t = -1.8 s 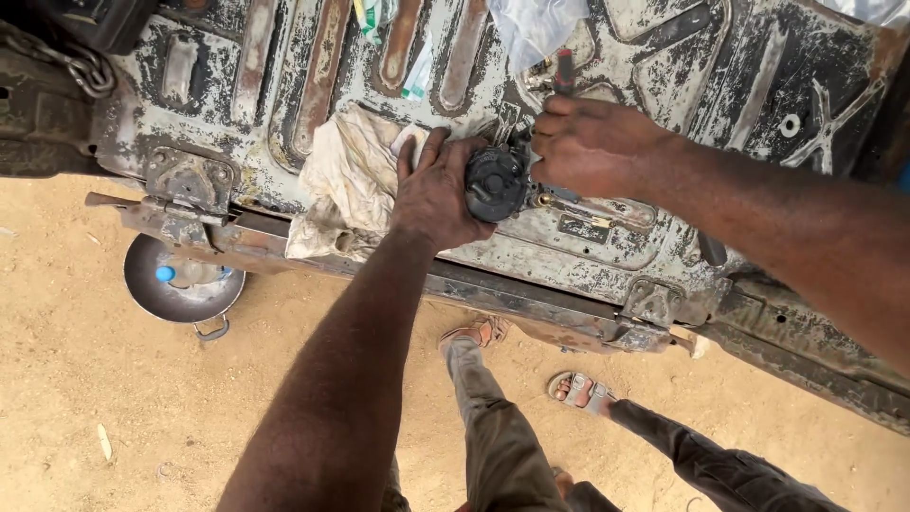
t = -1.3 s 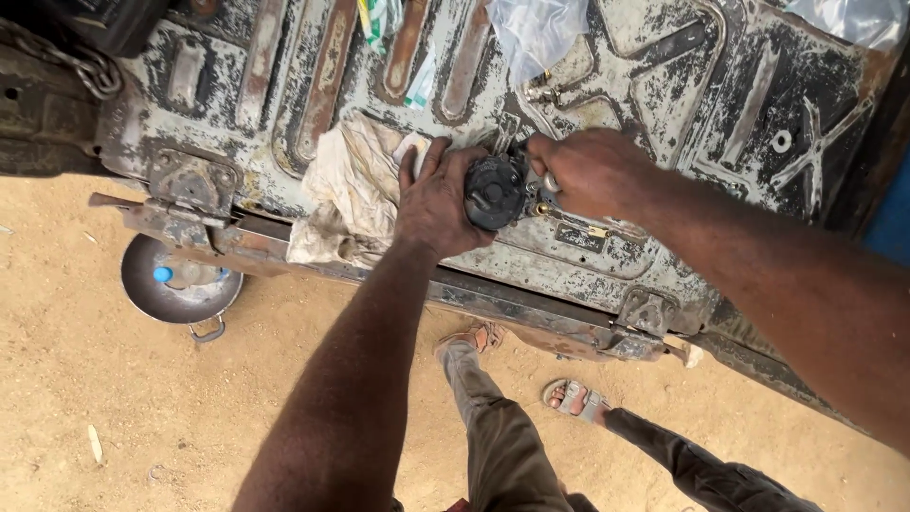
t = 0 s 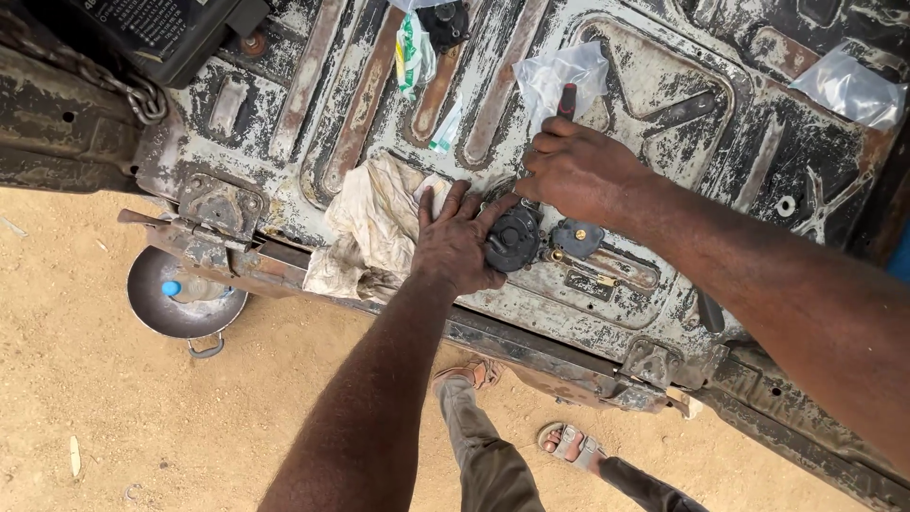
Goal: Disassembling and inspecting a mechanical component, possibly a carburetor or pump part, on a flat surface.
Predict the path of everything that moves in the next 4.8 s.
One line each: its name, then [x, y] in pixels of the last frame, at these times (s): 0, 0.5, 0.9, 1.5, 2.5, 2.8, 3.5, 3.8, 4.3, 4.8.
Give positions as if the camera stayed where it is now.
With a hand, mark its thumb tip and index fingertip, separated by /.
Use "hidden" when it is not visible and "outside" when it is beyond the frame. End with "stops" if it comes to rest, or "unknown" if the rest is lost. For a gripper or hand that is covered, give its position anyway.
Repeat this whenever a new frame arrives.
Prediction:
ratchet wrench with red and black handle: [557, 139] [566, 172] [573, 165] [554, 144] [548, 169] [518, 136] [532, 196] [524, 146] [525, 148] [529, 195]
left hand: [498, 292]/[513, 197] [498, 293]/[514, 200] [499, 291]/[512, 195] [495, 291]/[499, 197] [512, 293]/[493, 195] stops
right hand: [565, 193]/[534, 188] [561, 216]/[543, 200] [562, 200]/[537, 188] [554, 201]/[526, 171] [533, 210]/[505, 202] [531, 204]/[502, 196] [523, 221]/[524, 207] [531, 198]/[508, 194] [518, 206]/[478, 184] [522, 209]/[517, 197]

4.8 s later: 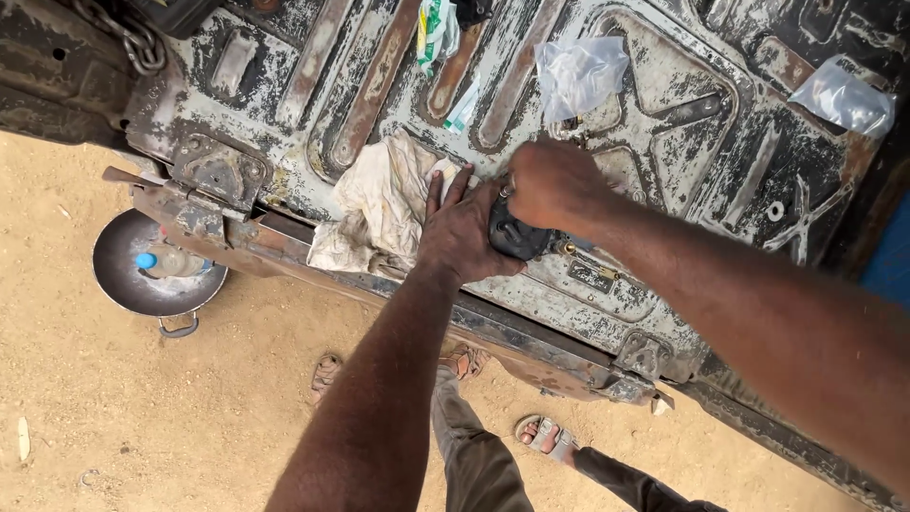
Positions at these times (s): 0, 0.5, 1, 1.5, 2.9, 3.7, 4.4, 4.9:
ratchet wrench with red and black handle: [540, 185] [545, 172] [608, 272] [579, 236] [574, 252] [605, 256] [578, 242] [575, 226]
left hand: [519, 277]/[500, 182] [519, 280]/[505, 177] [521, 275]/[516, 178] [521, 274]/[513, 178] [527, 269]/[511, 171] [537, 277]/[508, 179] [528, 287]/[511, 194] [527, 284]/[518, 188]
right hand: [533, 199]/[527, 187] [544, 196]/[524, 187] [568, 278]/[568, 264] [558, 268]/[546, 254] [556, 267]/[537, 263] [571, 259]/[566, 244] [534, 280]/[530, 267] [552, 277]/[529, 272]

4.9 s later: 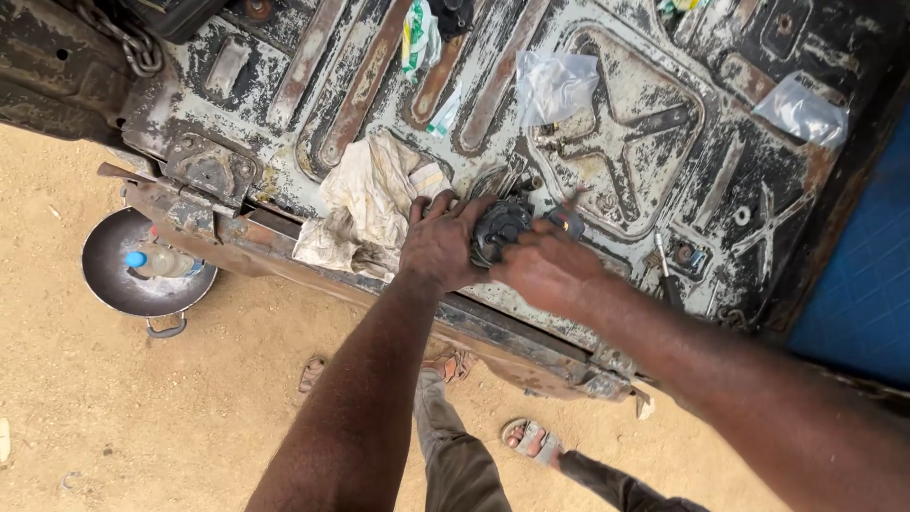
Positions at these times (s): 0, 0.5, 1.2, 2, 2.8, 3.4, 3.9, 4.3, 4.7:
ratchet wrench with red and black handle: [545, 232] [550, 250] [538, 280] [552, 268] [548, 274] [508, 260] [524, 240] [530, 218] [521, 254]
left hand: [498, 286]/[491, 194] [481, 292]/[498, 203] [485, 294]/[502, 204] [486, 284]/[499, 198] [477, 287]/[498, 194] [480, 284]/[500, 202] [499, 278]/[508, 202] [493, 274]/[511, 199] [493, 288]/[508, 203]
right hand: [522, 280]/[501, 275] [527, 296]/[505, 301] [524, 303]/[514, 306] [526, 294]/[512, 299] [514, 282]/[517, 260] [487, 274]/[489, 258] [495, 267]/[497, 267] [483, 261]/[487, 264] [494, 274]/[500, 283]

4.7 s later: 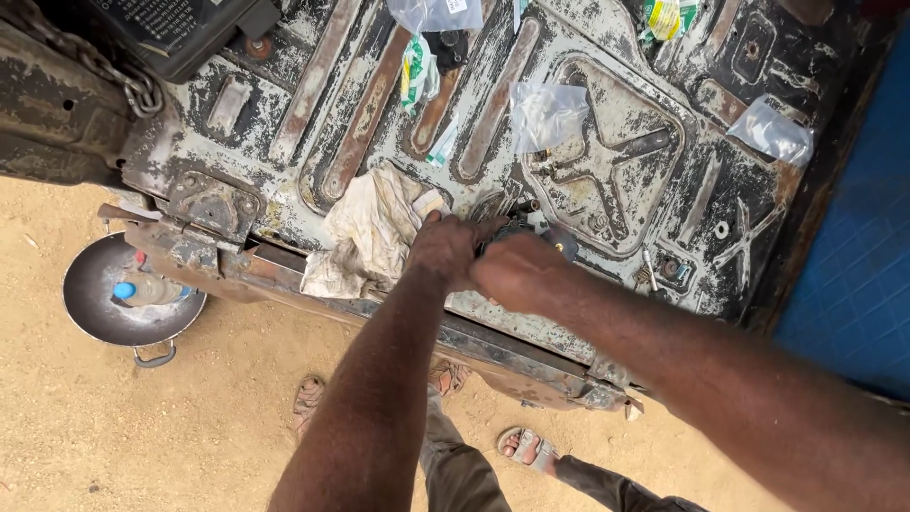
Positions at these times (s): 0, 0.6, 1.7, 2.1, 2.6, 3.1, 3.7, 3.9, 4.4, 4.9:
ratchet wrench with red and black handle: [519, 263] [518, 298] [523, 213] [535, 252] [522, 234] [527, 266] [520, 260] [527, 270] [528, 271] [531, 262]
left hand: [493, 297]/[504, 214] [490, 290]/[506, 216] [493, 272]/[494, 263] [503, 289]/[494, 223] [497, 287]/[499, 225] [500, 286]/[501, 225] [497, 285]/[498, 233] [493, 276]/[499, 223] [487, 277]/[501, 227] [496, 286]/[497, 229]
right hand: [492, 283]/[498, 292] [487, 284]/[490, 294] [533, 264]/[496, 262] [510, 275]/[507, 237] [541, 277]/[501, 253] [515, 275]/[514, 268] [531, 269]/[486, 253] [496, 285]/[511, 271] [508, 287]/[521, 276] [509, 277]/[511, 247]

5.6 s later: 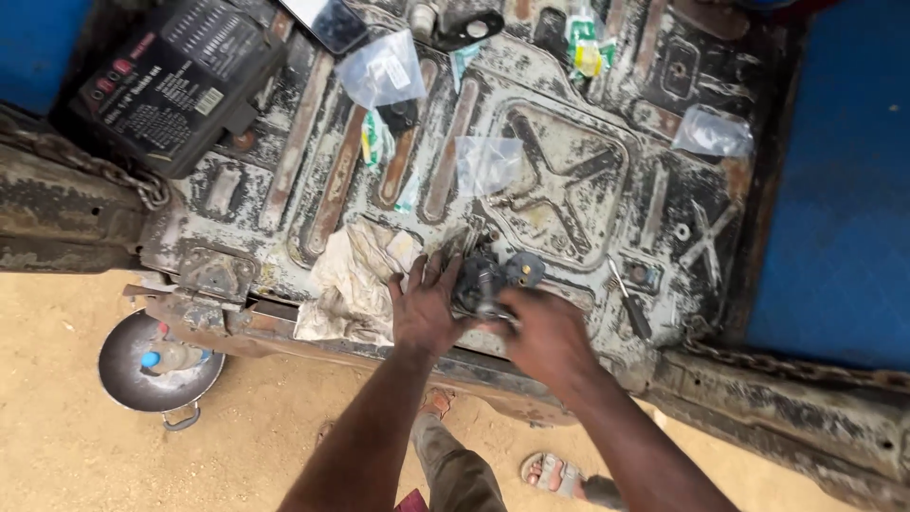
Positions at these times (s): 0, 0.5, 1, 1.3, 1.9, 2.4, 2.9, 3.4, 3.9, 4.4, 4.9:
black and silver carburetor: [479, 282] [480, 274] [452, 277] [446, 267] [444, 315] [420, 328] [414, 333] [418, 329] [433, 262] [452, 266] [451, 272]
ratchet wrench with red and black handle: [519, 316] [600, 240] [591, 236] stops
small brass jet: hidden hidden hidden hidden hidden hidden hidden hidden [498, 250] [555, 183] [529, 203]
left hand: [472, 323]/[454, 255] [483, 315]/[479, 254] [426, 254]/[435, 268] [404, 254]/[430, 280] [444, 332]/[415, 320] [417, 341]/[391, 334] [411, 348]/[386, 342] [417, 348]/[389, 336] [445, 295]/[401, 265] [438, 303]/[448, 290] [468, 304]/[461, 282]
right hand: [492, 323]/[495, 308] [578, 238]/[589, 234] [512, 251]/[505, 235] [485, 246]/[474, 240] [500, 257]/[487, 256] [460, 255]/[459, 251] [506, 229]/[508, 224] [457, 269]/[456, 263] [504, 250]/[503, 244] [563, 184]/[560, 178] [642, 131]/[632, 146]

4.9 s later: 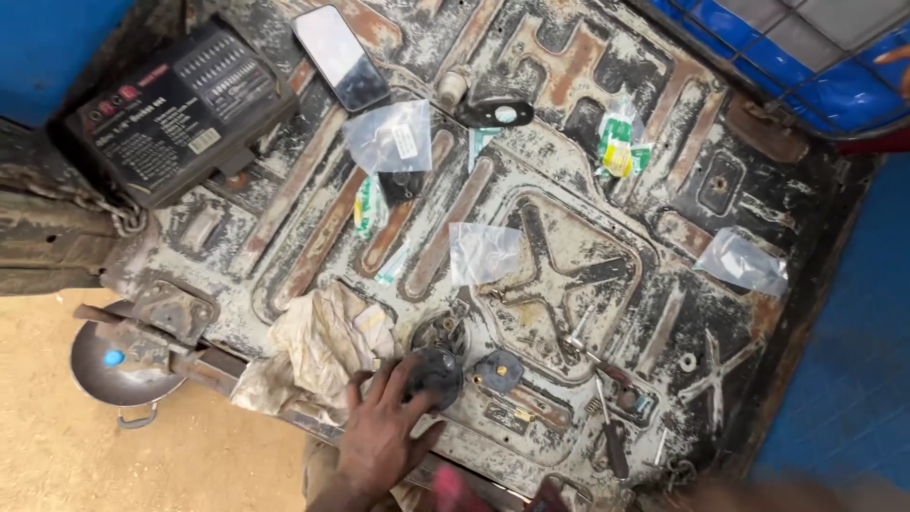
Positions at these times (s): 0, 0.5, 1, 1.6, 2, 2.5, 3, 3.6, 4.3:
black and silver carburetor: [431, 377] [439, 342] [439, 348] [441, 345] [444, 342] [446, 334] [441, 339] [434, 354] hidden
dirty white cloth rag: [316, 348] [316, 348] [316, 348] [316, 348] [316, 348] [316, 348] [316, 348] [339, 329] [405, 380]
small brass jet: [520, 351] [505, 344] [469, 339] [467, 338] [467, 334] hidden hidden hidden hidden
left hand: [438, 418]/[437, 392] [451, 384]/[439, 321] [455, 376]/[435, 322] [458, 375]/[439, 318] [460, 373]/[439, 317] [460, 373]/[437, 316] [460, 371]/[432, 313] [384, 342]/[348, 308] [380, 457]/[375, 425]
right hand: [617, 420]/[600, 432] [504, 355]/[507, 331] [476, 347]/[482, 308] [469, 345]/[473, 304] [468, 348]/[465, 306] [520, 291]/[516, 277] [496, 273]/[502, 266] [503, 274]/[508, 271] [429, 419]/[424, 410]

